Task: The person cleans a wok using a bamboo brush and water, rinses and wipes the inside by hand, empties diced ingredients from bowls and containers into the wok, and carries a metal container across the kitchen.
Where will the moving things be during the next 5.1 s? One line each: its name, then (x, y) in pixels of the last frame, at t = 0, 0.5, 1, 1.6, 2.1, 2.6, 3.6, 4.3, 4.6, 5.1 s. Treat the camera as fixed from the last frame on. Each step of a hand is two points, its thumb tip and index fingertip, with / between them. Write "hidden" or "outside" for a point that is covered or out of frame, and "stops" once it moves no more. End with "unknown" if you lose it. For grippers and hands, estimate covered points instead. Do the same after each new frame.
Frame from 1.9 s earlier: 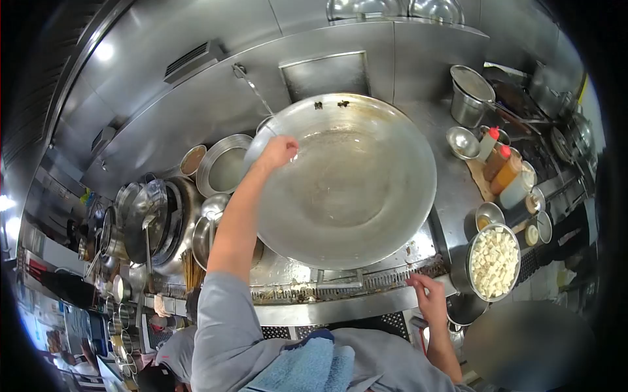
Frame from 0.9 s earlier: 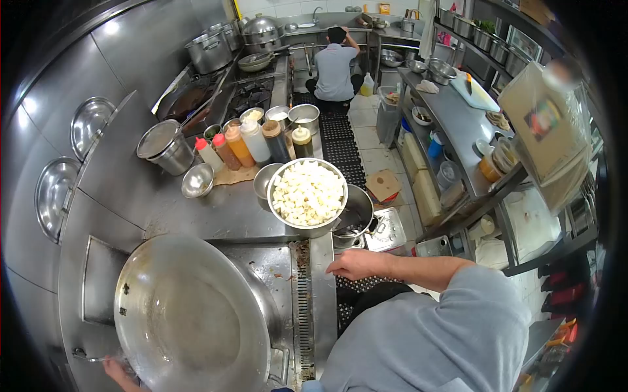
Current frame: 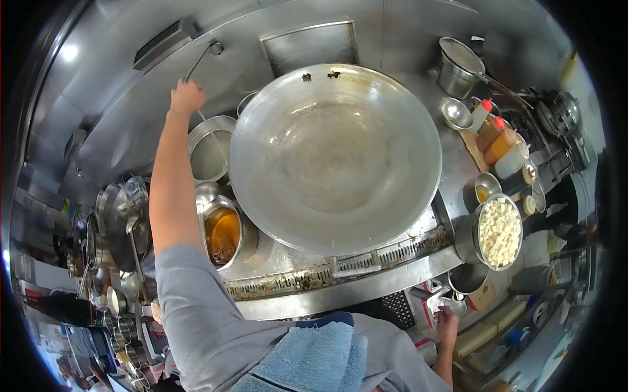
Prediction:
large steel wok: (336, 159) (336, 159) (331, 149) (293, 65) (286, 55) (318, 91) (334, 166) stops
swivel faucet spout: (199, 61) (197, 68) (197, 68) (197, 68) (197, 68) (197, 68) (197, 68) (206, 64) (231, 64) (231, 60)
left hand: (200, 93)/(197, 91) (337, 236)/(332, 229) (386, 251)/(362, 264) outside outside (392, 22)/(340, 24) (371, 270)/(359, 263) (202, 54)/(204, 68) (229, 42)/(227, 50) (229, 46)/(228, 52)
right hand: (440, 313)/(439, 308) (439, 299)/(437, 293) (441, 281)/(437, 276) (453, 298)/(450, 293) (442, 320)/(439, 316) (445, 314)/(441, 310) (441, 307)/(438, 302) (415, 364)/(414, 360) (425, 352)/(424, 349) (420, 358)/(419, 354)

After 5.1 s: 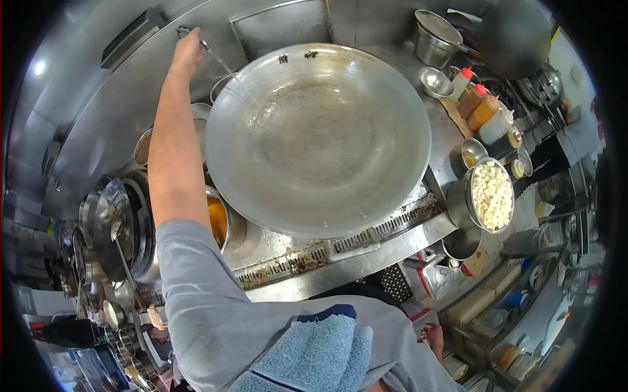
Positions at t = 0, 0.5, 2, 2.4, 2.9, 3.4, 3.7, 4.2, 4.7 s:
large steel wok: (318, 140) (318, 140) (339, 129) (321, 143) (310, 130) (311, 129) (312, 130) stops
swivel faucet spout: (201, 42) (205, 45) hidden (191, 55) (191, 55) (191, 55) (190, 47) (190, 38) (168, 49)
left hand: (199, 27)/(198, 35) (235, 41)/(221, 30) (387, 228)/(370, 237) (362, 247)/(343, 256) (395, 218)/(387, 224) (390, 223)/(379, 231) (386, 233)/(371, 237) (218, 55)/(220, 48) (178, 69)/(163, 79)
right hand: (425, 328)/(424, 324) (420, 326)/(418, 322) (435, 276)/(431, 274) (419, 261)/(416, 263) (416, 258)/(415, 261) (418, 253)/(419, 258) (434, 258)/(434, 263) (429, 293)/(427, 289) (426, 311)/(425, 307)

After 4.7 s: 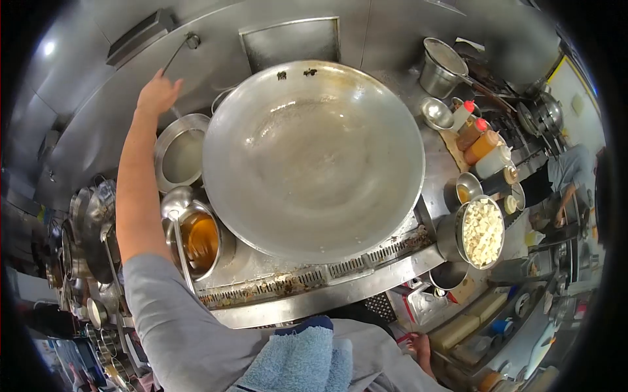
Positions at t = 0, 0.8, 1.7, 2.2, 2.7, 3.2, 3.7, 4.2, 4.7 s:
large steel wok: (314, 160) (313, 154) (282, 62) (271, 64) (278, 53) (291, 45) (301, 45) (360, 111) (341, 181)
left hand: (183, 80)/(166, 88) (378, 271)/(357, 275) outside outside outside outside outside (432, 45)/(371, 47) (392, 271)/(374, 290)
right hand: (409, 337)/(408, 333) (419, 305)/(419, 302) (409, 330)/(406, 328) (412, 332)/(410, 329) (414, 338)/(413, 334) (416, 331)/(414, 329) (416, 331)/(413, 328) (419, 329)/(418, 326) (423, 313)/(423, 309)

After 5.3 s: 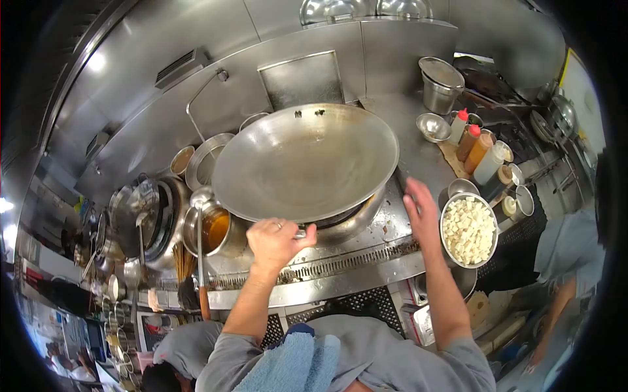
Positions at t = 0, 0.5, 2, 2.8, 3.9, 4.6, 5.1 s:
large steel wok: (305, 164) (297, 121) (300, 155) (302, 167) (302, 167) (316, 165) (321, 166)
swivel faucet spout: (199, 93) (199, 93) (199, 93) (199, 93) (233, 87) (234, 93) (234, 93)
left hand: (309, 225)/(291, 235) (258, 59)/(240, 73) (306, 212)/(282, 220) (296, 230)/(294, 221) (242, 82)/(234, 83) (344, 237)/(338, 243) (346, 236)/(340, 244)
right hand: (407, 198)/(407, 182) (388, 102)/(386, 98) (396, 185)/(387, 178) (393, 284)/(394, 274) (422, 331)/(427, 324) (493, 264)/(490, 260) (495, 242)/(491, 237)

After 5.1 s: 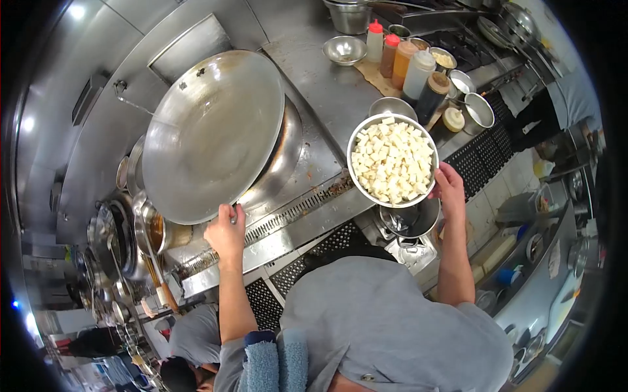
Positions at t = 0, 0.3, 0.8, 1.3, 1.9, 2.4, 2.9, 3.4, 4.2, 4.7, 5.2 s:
perforated steel colander bowl: (392, 161) (393, 161) (392, 160) (396, 134) (217, 146) (183, 120) (162, 112) (183, 160) (146, 191) (181, 263) (181, 248)
left hand: (236, 206)/(231, 216) (241, 200)/(237, 210) (345, 166)/(341, 160) (354, 138)/(354, 132) (169, 180)/(174, 166) (169, 126)/(170, 126) (155, 139)/(151, 139) (183, 189)/(175, 193) (129, 224)/(124, 219) (187, 288)/(186, 283) (176, 284)/(166, 281)
right hand: (437, 169)/(431, 163) (436, 168)/(431, 160) (432, 168)/(431, 157) (442, 134)/(437, 120) (366, 151)/(354, 134) (371, 213)/(368, 193) (382, 211)/(381, 196) (298, 185)/(292, 175) (219, 131)/(220, 123) (401, 171)/(397, 164) (284, 202)/(276, 197)

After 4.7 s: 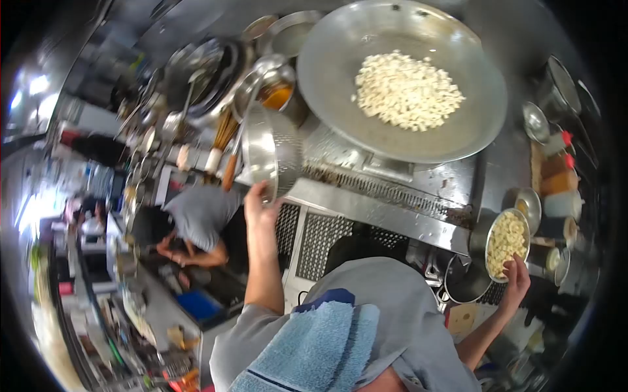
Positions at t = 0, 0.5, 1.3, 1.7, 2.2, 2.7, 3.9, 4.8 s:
perforated steel colander bowl: (272, 152) (306, 155) (346, 36) (330, 26) (325, 25) (314, 10) (315, 197) (304, 198)
cylindrical steel ingredient pot: (503, 246) (503, 246) (503, 246) (503, 246) (503, 246) (503, 246) (502, 243) (530, 235)
left hand: (261, 182)/(264, 177) (273, 181)/(262, 168) (310, 58)/(299, 66) (309, 50)/(299, 61) (304, 53)/(295, 63) (293, 46)/(291, 56) (297, 203)/(287, 196) (506, 245)/(502, 233)
right hand: (514, 262)/(514, 253) (485, 229)/(483, 219) (338, 66)/(335, 64) (379, 57)/(376, 56) (363, 52)/(354, 40) (386, 73)/(386, 72) (509, 286)/(517, 278) (528, 283)/(547, 274)

